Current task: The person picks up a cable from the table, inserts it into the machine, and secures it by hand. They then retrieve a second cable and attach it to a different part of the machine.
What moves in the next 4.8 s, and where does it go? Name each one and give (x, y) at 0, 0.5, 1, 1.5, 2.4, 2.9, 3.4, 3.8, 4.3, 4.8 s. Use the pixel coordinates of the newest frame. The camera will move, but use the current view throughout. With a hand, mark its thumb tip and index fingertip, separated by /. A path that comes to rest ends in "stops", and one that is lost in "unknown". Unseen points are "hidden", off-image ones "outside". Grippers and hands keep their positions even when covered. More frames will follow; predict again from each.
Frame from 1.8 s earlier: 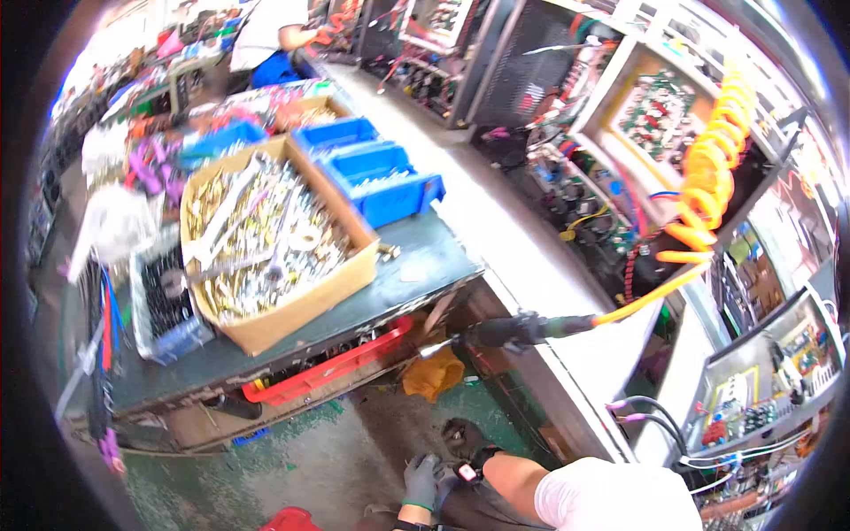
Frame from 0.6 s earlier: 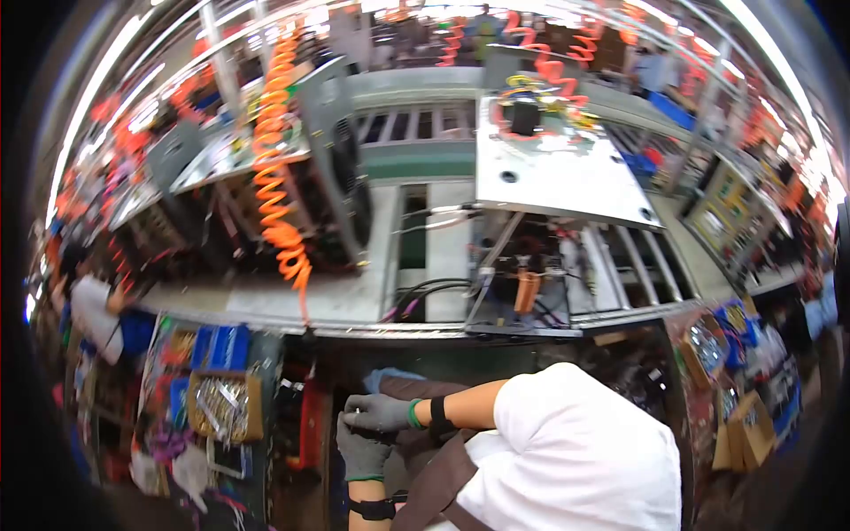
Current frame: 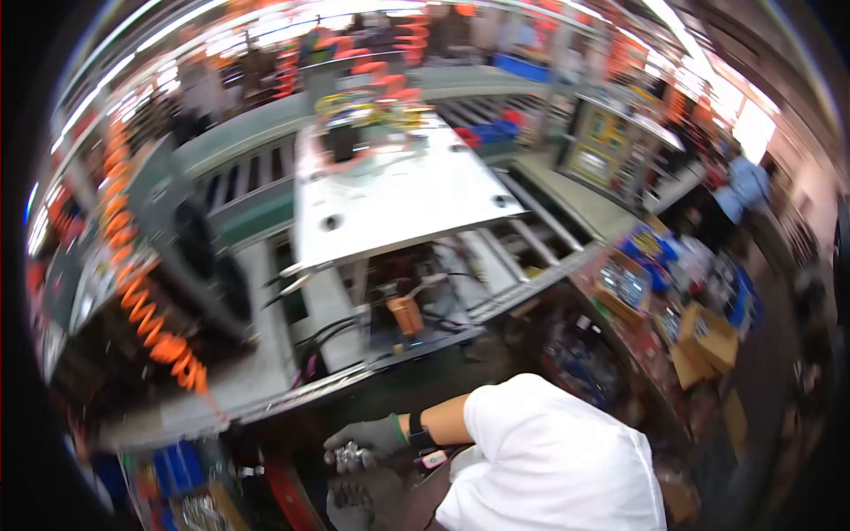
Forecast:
left hand: (334, 489)/(340, 483) (431, 383)/(441, 380) (467, 353)/(467, 356) (476, 348)/(477, 349) (466, 355)/(465, 356) (421, 341)/(413, 343) (440, 332)/(440, 331) (452, 327)/(449, 320) (477, 315)/(471, 311) (467, 307)/(464, 314)
right hand: (327, 445)/(333, 458) (584, 336)/(582, 335) (645, 328)/(648, 324) (648, 336)/(650, 330) (648, 345)/(654, 342) (654, 342)/(660, 345) (541, 309)/(540, 304) (478, 308)/(465, 306) (482, 306)/(473, 312) (487, 305)/(473, 299)

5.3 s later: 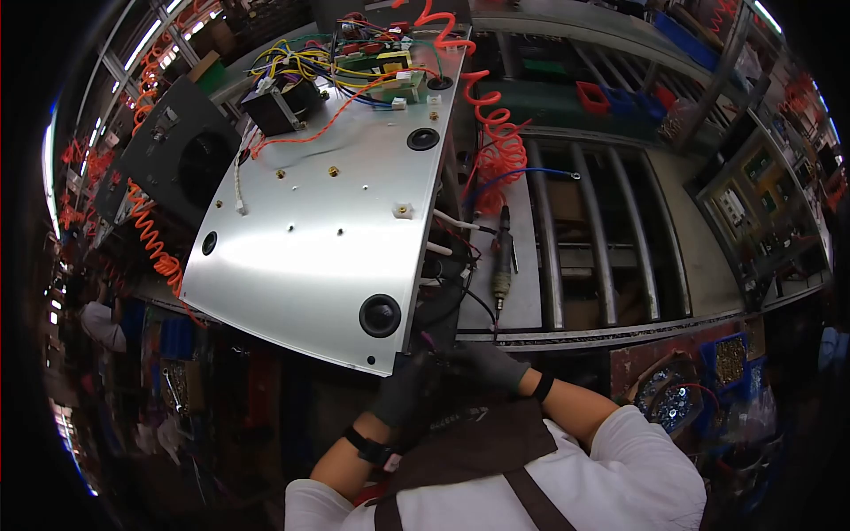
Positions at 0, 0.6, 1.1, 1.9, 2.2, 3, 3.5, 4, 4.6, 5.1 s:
left hand: (428, 357)/(433, 361) (436, 326)/(428, 333) (426, 313)/(425, 317) (425, 314)/(426, 317) (429, 314)/(430, 317) (423, 319)/(433, 323) (421, 316)/(433, 320) (429, 316)/(439, 321) (415, 322)/(418, 328) (413, 331)/(417, 337)
right hand: (451, 371)/(441, 355) (452, 365)/(443, 356) (449, 332)/(446, 333) (445, 318)/(441, 323) (446, 321)/(442, 327) (444, 330)/(437, 320) (443, 332)/(437, 325) (443, 335)/(440, 320) (440, 346)/(433, 331) (439, 356)/(425, 344)

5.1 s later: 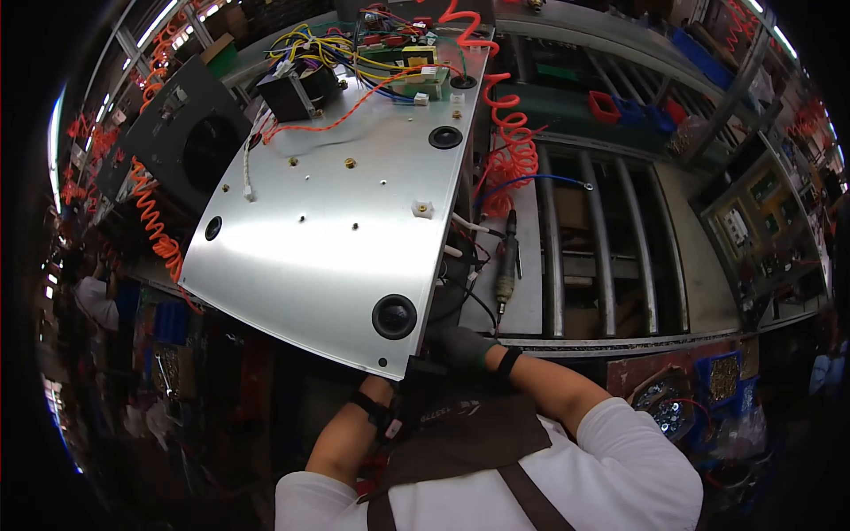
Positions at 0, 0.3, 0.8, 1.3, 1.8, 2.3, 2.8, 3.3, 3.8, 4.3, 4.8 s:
left hand: (413, 330)/(416, 336) (417, 334)/(417, 338) (414, 336)/(413, 332) (413, 343)/(410, 334) (422, 340)/(414, 329) (447, 360)/(415, 340) (438, 351)/(414, 337) (433, 352)/(417, 343) (438, 356)/(421, 347) (309, 361)/(297, 348) (220, 312)/(216, 309)
right hand: (438, 357)/(424, 344) (432, 347)/(422, 338) (430, 343)/(417, 335) (427, 346)/(420, 343) (417, 330)/(414, 321) (412, 327)/(405, 312) (389, 328)/(380, 314) (384, 333)/(376, 321) (371, 336)/(366, 319) (452, 321)/(451, 304) (403, 409)/(411, 398)

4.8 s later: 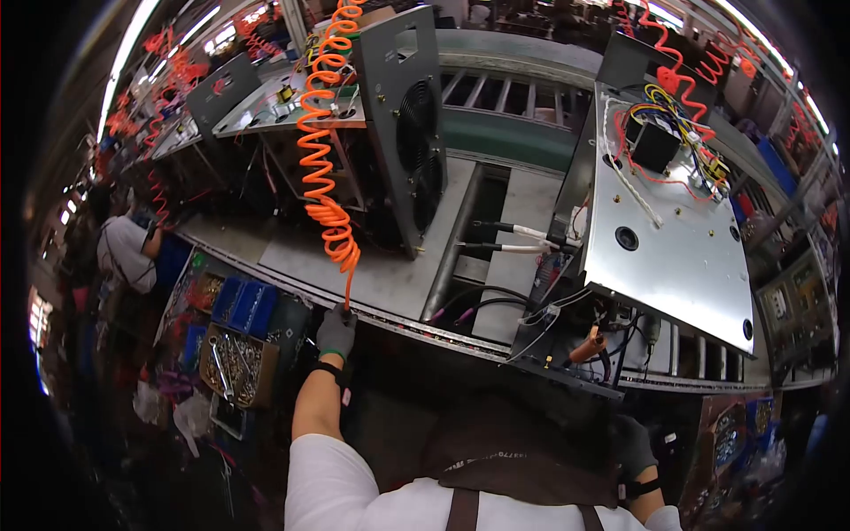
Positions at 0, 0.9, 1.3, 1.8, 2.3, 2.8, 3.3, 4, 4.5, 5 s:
black pneumatic wrench with orange coiled hose: (344, 323) (555, 478) (649, 487) (665, 423) (656, 411) (678, 397) (686, 374) hidden hidden hidden
left hand: (351, 315)/(342, 309) (544, 477)/(545, 474) (585, 439)/(590, 416) (618, 390)/(612, 370) (618, 382)/(607, 362) (621, 391)/(609, 369) (628, 391)/(614, 371) (627, 375)/(606, 374) (617, 391)/(599, 368) (623, 389)/(604, 371)
right hand: (611, 427)/(613, 418) (524, 451)/(515, 455) (641, 454)/(630, 451) (660, 377)/(648, 364) (642, 381)/(634, 387) (652, 372)/(639, 363) (644, 372)/(623, 357) unknown

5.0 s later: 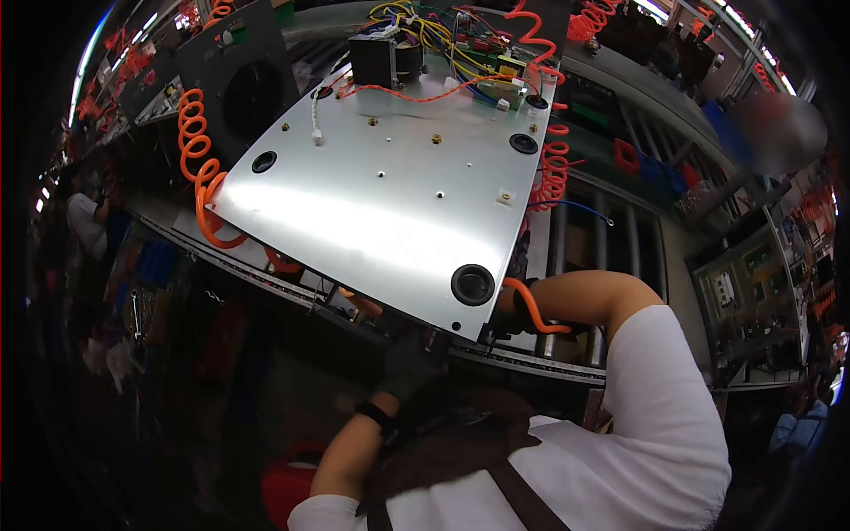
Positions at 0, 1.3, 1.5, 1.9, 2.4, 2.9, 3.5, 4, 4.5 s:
black pneumatic wrench with orange coiled hose: hidden hidden hidden hidden (509, 411) (280, 390) (418, 483) (221, 366) (110, 380)
left hand: (444, 360)/(422, 334) (441, 359)/(426, 330) (443, 362)/(428, 329) (413, 373)/(406, 348) (416, 395)/(426, 378) (269, 387)/(254, 362) (378, 434)/(408, 433) (252, 371)/(237, 338) (138, 376)/(132, 374)

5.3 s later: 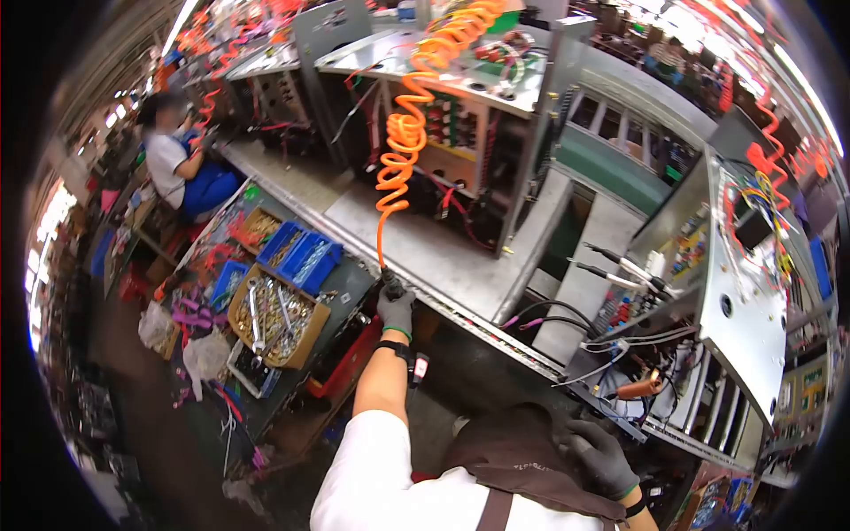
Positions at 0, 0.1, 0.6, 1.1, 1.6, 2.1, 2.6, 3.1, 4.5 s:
black pneumatic wrench with orange coiled hose: (390, 287) (388, 290) (377, 299) (377, 299) (377, 299) (377, 299) hidden hidden hidden
silver combination wrench: (255, 319) (255, 319) (255, 319) (252, 314) (380, 368) (596, 411) (670, 455) (658, 428) (652, 421)
left hand: (414, 291)/(399, 281) (409, 292)/(395, 284) (295, 318)/(288, 312) (262, 333)/(250, 337) (372, 292)/(367, 294) (569, 447)/(568, 437) (641, 440)/(647, 418) (642, 443)/(640, 408) (645, 440)/(642, 405)
right hand: (575, 442)/(569, 429) (569, 438)/(562, 426) (545, 426)/(539, 414) (543, 439)/(541, 423) unknown

